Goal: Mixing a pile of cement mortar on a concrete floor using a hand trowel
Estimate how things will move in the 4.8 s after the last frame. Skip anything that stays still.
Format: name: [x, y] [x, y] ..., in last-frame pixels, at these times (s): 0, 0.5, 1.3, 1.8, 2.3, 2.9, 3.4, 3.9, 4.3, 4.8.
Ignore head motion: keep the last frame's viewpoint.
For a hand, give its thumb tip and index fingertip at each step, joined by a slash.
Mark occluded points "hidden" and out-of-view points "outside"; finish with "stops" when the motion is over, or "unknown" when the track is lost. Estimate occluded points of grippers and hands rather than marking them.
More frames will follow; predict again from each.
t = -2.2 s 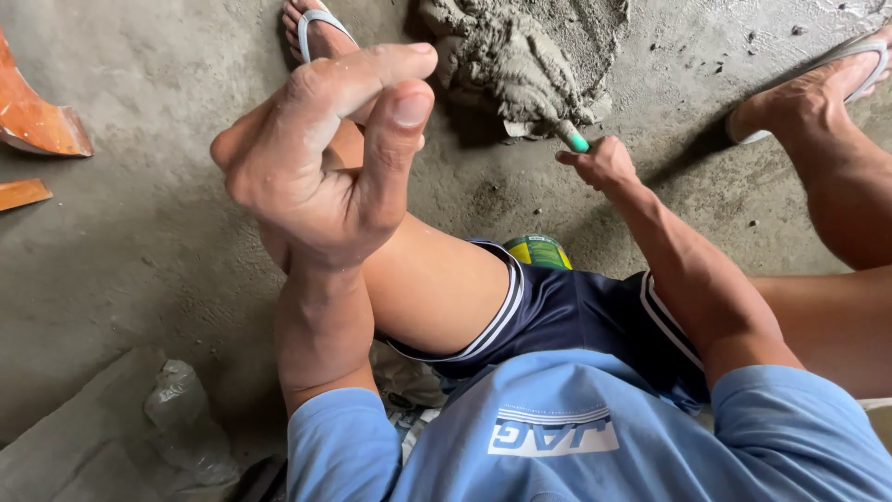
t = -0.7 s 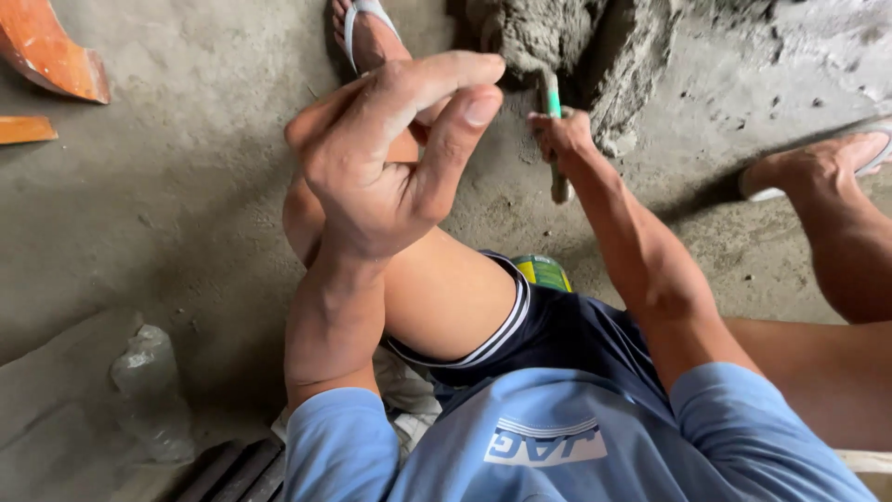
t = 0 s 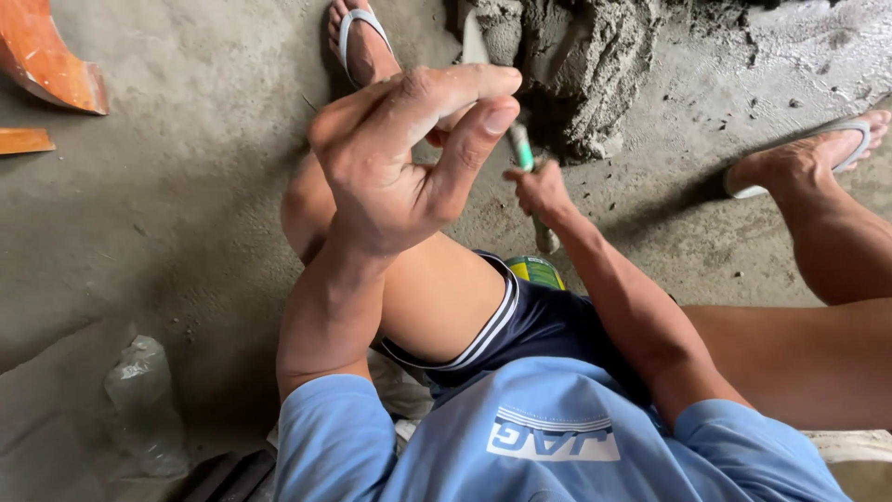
hand trowel with green handle: [519, 138] [483, 66] [507, 113] [518, 114] [580, 121] [596, 146] [635, 152] [631, 115] [657, 172] [614, 104]
left hand: [500, 98]/[504, 79] [397, 76]/[406, 64] [422, 104]/[431, 88] [403, 122]/[414, 101] [655, 416]/[689, 375] outside [682, 492]/outside [726, 158]/[666, 170] [634, 134]/[582, 154] [642, 120]/[626, 96]
right hand: [507, 175]/[514, 172] [461, 100]/[472, 109] [487, 159]/[498, 163] [497, 141]/[505, 147] [574, 128]/[573, 151] [571, 163]/[578, 187] [594, 165]/[622, 190] [649, 136]/[671, 142] [683, 178]/[699, 197] [616, 119]/[635, 135]

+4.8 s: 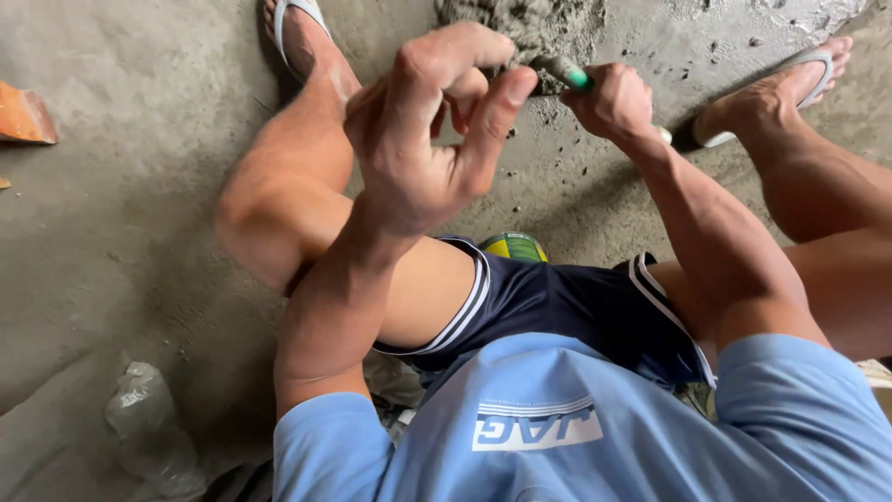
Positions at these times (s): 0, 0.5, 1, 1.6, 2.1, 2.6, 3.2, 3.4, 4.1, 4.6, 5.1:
hand trowel with green handle: [560, 71] [580, 95] [546, 141] [540, 144] [534, 148] [465, 98] [473, 65] [524, 53] [585, 119] [573, 86] [578, 111]
left hand: [521, 82]/[503, 60] [579, 133]/[561, 117] [538, 134]/[523, 117] [548, 125]/[535, 104] [597, 129]/[572, 110] [168, 81]/[120, 58] [186, 118]/[208, 119] [239, 155]/[252, 140] [308, 101]/[319, 109] [347, 119]/[357, 130] [321, 111]/[346, 118]
right hand: [563, 86]/[584, 100] [576, 121]/[572, 127] [560, 165]/[581, 164] [567, 140]/[576, 164] [534, 178]/[542, 192] [464, 159]/[471, 154] [464, 107]/[473, 121] [516, 96]/[512, 117] [605, 147]/[611, 163] [576, 113]/[595, 125] [595, 147]/[605, 145]

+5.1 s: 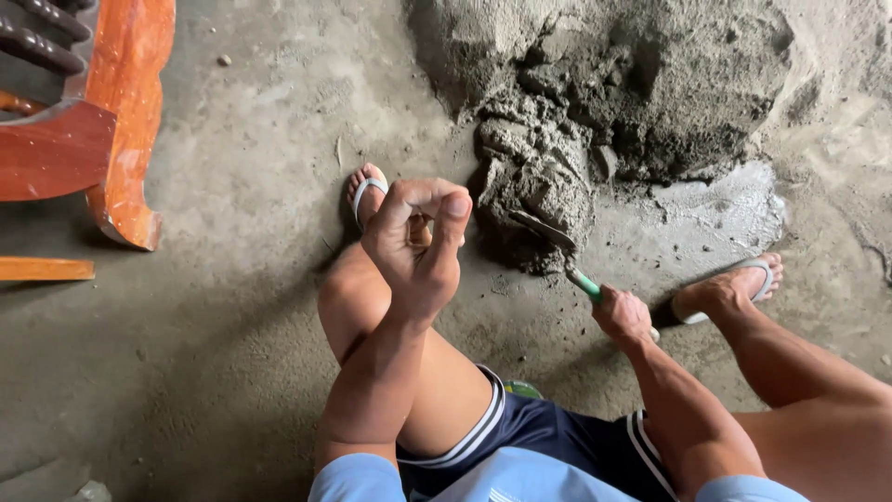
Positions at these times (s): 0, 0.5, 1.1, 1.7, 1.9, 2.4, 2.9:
hand trowel with green handle: [576, 275] [564, 275] [562, 263] [569, 268] [555, 292] [568, 293] [548, 269]
left hand: [451, 203]/[457, 211] [448, 199]/[462, 207] [384, 223]/[441, 228] [331, 219]/[413, 223] [328, 214]/[414, 220] [355, 212]/[414, 224] [384, 187]/[430, 207]
right hand: [591, 303]/[599, 303] [586, 295]/[588, 304] [576, 289]/[583, 292] [578, 297]/[591, 300] [568, 313]/[588, 311] [591, 319]/[595, 326] [558, 288]/[564, 297]

